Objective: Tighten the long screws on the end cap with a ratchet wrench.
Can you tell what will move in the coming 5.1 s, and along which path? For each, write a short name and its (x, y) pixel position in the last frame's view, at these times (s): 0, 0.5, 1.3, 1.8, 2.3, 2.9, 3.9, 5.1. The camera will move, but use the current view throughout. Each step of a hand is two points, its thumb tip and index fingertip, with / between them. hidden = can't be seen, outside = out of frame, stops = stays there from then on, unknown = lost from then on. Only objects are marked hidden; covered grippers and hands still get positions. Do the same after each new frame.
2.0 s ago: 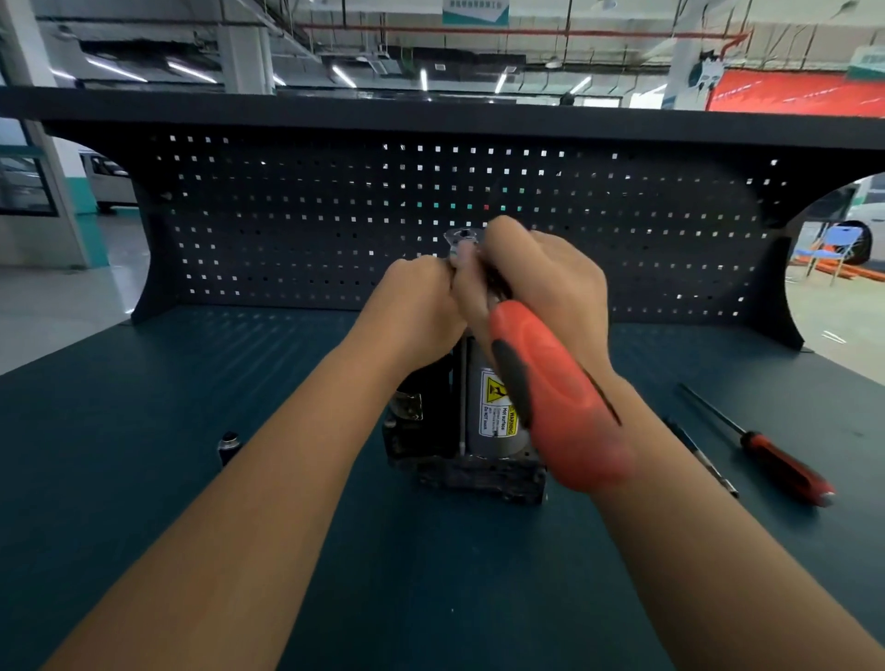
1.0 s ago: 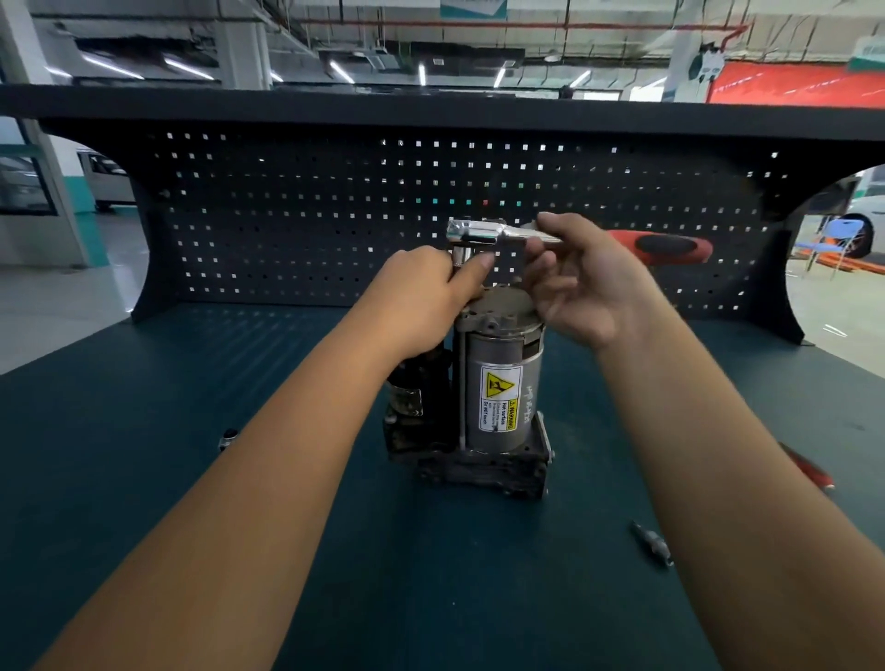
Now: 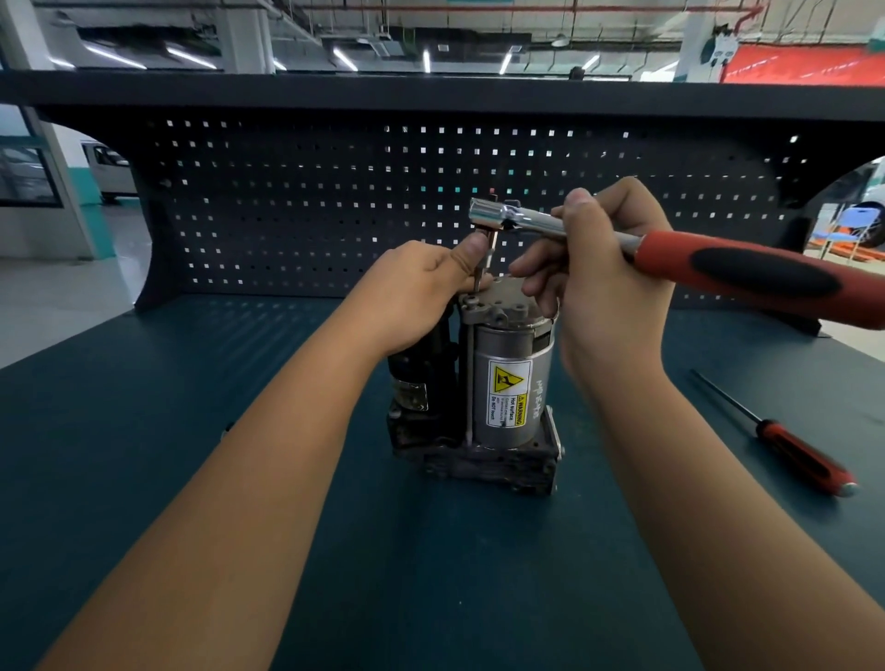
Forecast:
ratchet wrench with red and black handle: (661, 255) (656, 242) (642, 237) (632, 233) (614, 210) (631, 217) (641, 224) (647, 224)

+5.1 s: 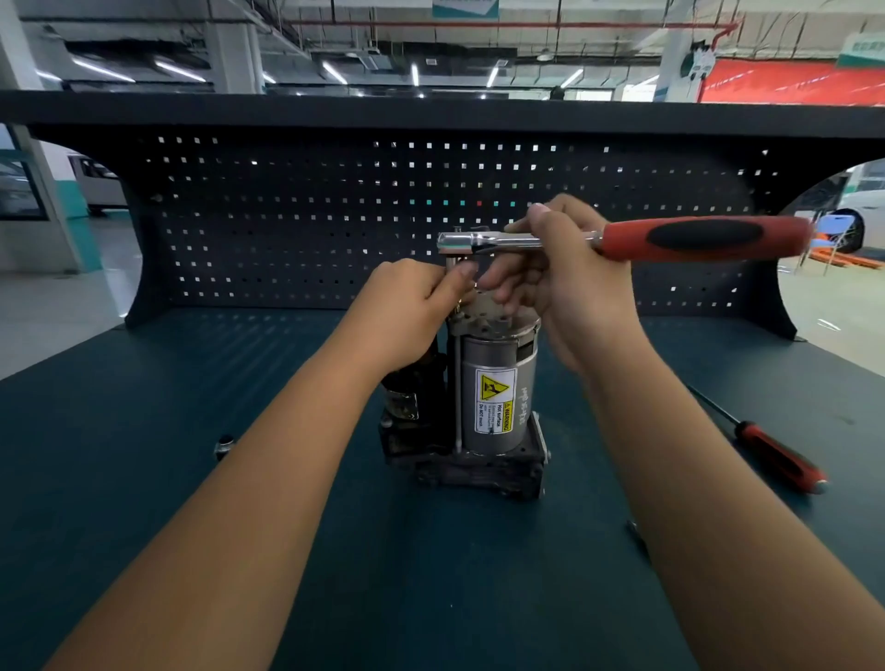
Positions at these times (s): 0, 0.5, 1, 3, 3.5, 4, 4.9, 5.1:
ratchet wrench with red and black handle: (615, 241) (549, 317) (619, 253) (560, 309) (573, 274) (595, 264) (604, 250) (525, 333)
left hand: (466, 253)/(435, 316) (463, 273)/(439, 310) (466, 260)/(439, 309) (469, 257)/(474, 285) (454, 258)/(470, 274) (461, 263)/(471, 276) (459, 262)/(480, 258) (462, 273)/(466, 268)
right hand: (526, 210)/(520, 238) (476, 235)/(486, 274) (523, 215)/(513, 237) (460, 269)/(454, 279) (467, 235)/(454, 258) (495, 228)/(491, 250) (520, 226)/(503, 240) (465, 250)/(466, 276)

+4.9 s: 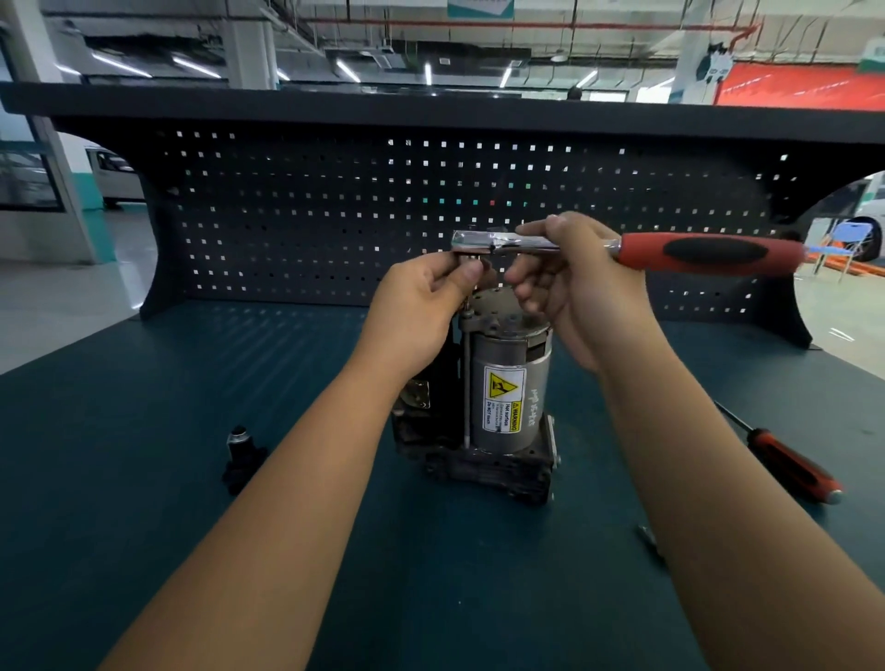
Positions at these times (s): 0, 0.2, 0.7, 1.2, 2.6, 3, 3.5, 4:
ratchet wrench with red and black handle: (625, 250) (545, 332) (626, 258) (612, 272) (627, 251) (539, 325) (577, 306) (609, 278)
left hand: (478, 259)/(498, 256) (480, 270)/(484, 266) (480, 263)/(490, 249) (483, 263)/(494, 256) (478, 262)/(490, 255) (485, 267)/(473, 266) (481, 266)/(476, 264) (481, 260)/(474, 252)
right hand: (540, 224)/(523, 238) (486, 247)/(487, 273) (550, 232)/(524, 243) (514, 226)/(497, 249) (540, 222)/(511, 234) (486, 241)/(485, 275) (505, 235)/(497, 265) (522, 230)/(503, 250)

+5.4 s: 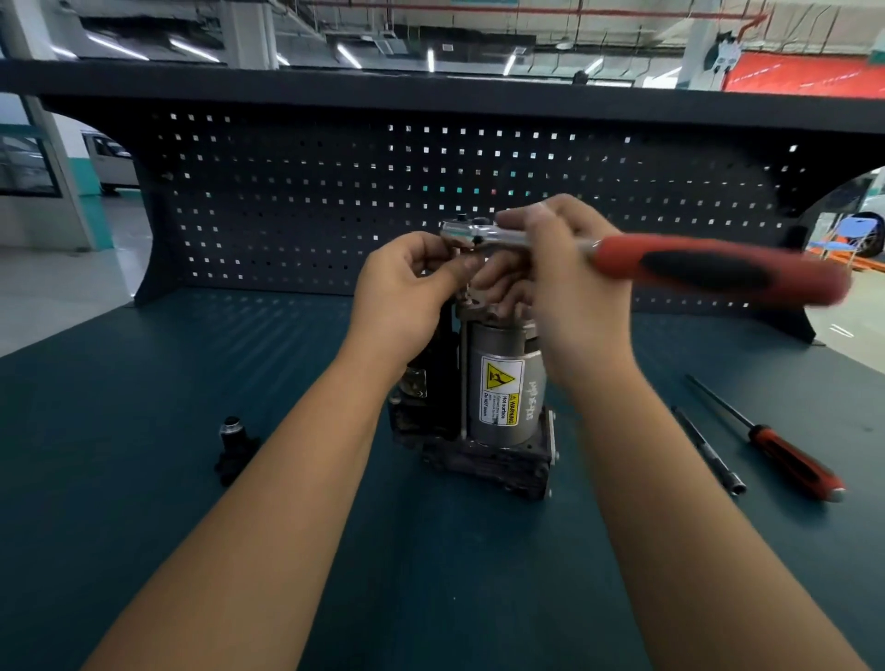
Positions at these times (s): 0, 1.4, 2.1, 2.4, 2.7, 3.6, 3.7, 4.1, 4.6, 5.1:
ratchet wrench with red and black handle: (622, 257) (572, 293) (608, 259) (619, 261) (627, 244) (598, 270) (620, 244) (607, 263) (627, 258) (667, 355)
long steel screw: (463, 380) (465, 380) (462, 380) (463, 380) (463, 381) (463, 380) (462, 381) (463, 381) (464, 388) (461, 403)
left hand: (471, 256)/(471, 256) (486, 259)/(470, 266) (469, 250)/(469, 255) (480, 260)/(476, 255) (481, 259)/(489, 248) (472, 263)/(478, 256) (479, 257)/(481, 248) (463, 254)/(464, 252) (518, 319)/(500, 276) (524, 349)/(488, 261)
right hand: (525, 211)/(498, 225) (491, 219)/(487, 248) (520, 212)/(500, 235) (521, 216)/(498, 236) (543, 216)/(511, 223) (512, 216)/(491, 243) (543, 217)/(509, 224) (518, 215)/(493, 238) (568, 214)/(531, 223) (616, 323)/(594, 345)

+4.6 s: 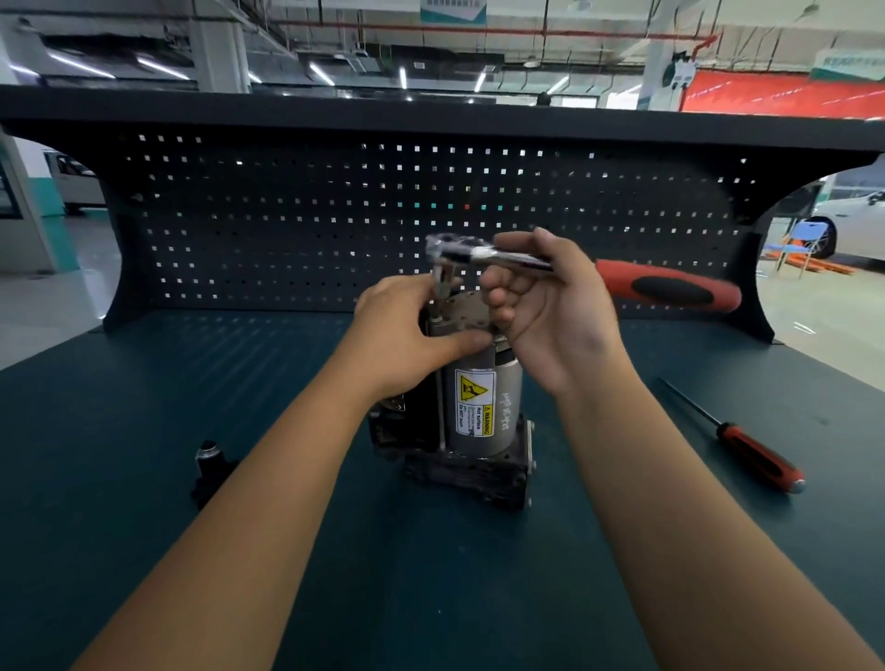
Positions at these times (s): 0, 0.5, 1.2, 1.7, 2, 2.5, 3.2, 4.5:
ratchet wrench with red and black handle: (588, 273) (632, 361) (607, 461) (562, 516) (565, 515) (541, 509) (636, 464) (565, 421)
grey and black air compressor with warning label: (452, 400) (456, 396) (445, 439) (453, 472) (461, 452) (450, 450) stops
long steel screw: hidden hidden (309, 444) (309, 444) (309, 444) (318, 422) (524, 606) (521, 467)
left hand: (490, 332)/(472, 291) (497, 362)/(461, 277) (522, 494)/(458, 376) (513, 518)/(469, 423) (509, 512)/(482, 444) (289, 456)/(281, 444) (485, 634)/(494, 656) (523, 495)/(539, 530)
right hand: (532, 233)/(497, 242) (584, 332)/(564, 354) (566, 454)/(521, 404) (500, 467)/(504, 437) (513, 477)/(521, 458) (499, 485)/(505, 475) (593, 436)/(583, 462) (523, 410)/(531, 438)

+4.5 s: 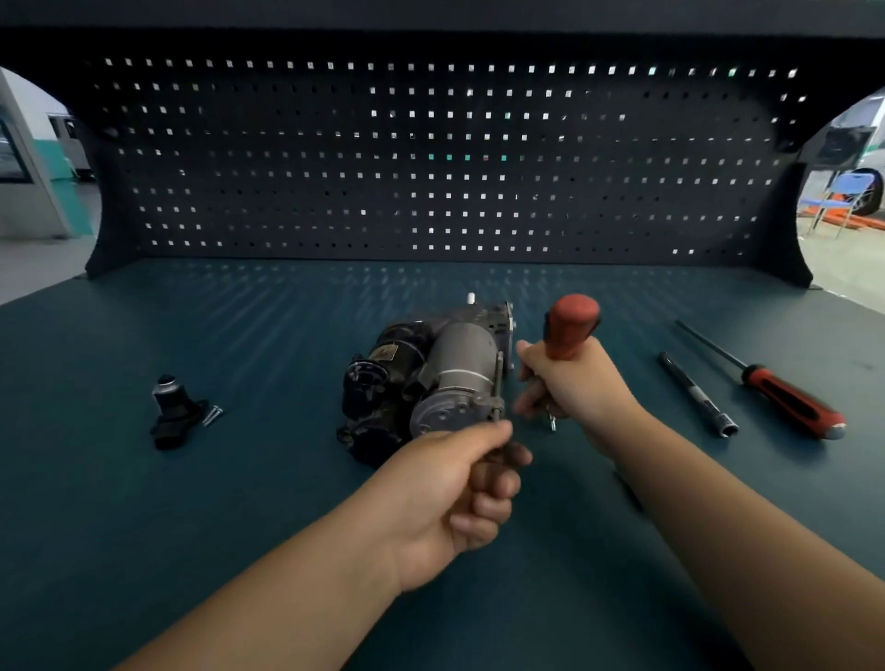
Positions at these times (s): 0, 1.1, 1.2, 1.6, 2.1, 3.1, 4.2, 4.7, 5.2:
ratchet wrench with red and black handle: (564, 353) (522, 334) (521, 331) (517, 333) (522, 326) (688, 298) (628, 310) (579, 330) (609, 319)
long steel screw: (498, 387) (477, 369) (477, 367) (477, 369) (475, 370) (473, 374) (464, 377) (461, 383) (461, 387)
left hand: (509, 431)/(524, 468) (509, 398)/(516, 437) (509, 399)/(518, 435) (508, 400)/(524, 434) (506, 401)/(524, 431) (504, 418)/(530, 431) (498, 424)/(529, 429) (503, 426)/(518, 436) (514, 443)/(526, 452)
right hand: (517, 343)/(524, 373) (494, 340)/(506, 359) (493, 338)/(505, 357) (488, 340)/(504, 354) (492, 336)/(510, 352) (629, 296)/(639, 311) (725, 191)/(613, 268) (660, 223)/(552, 301) (716, 204)/(598, 278)

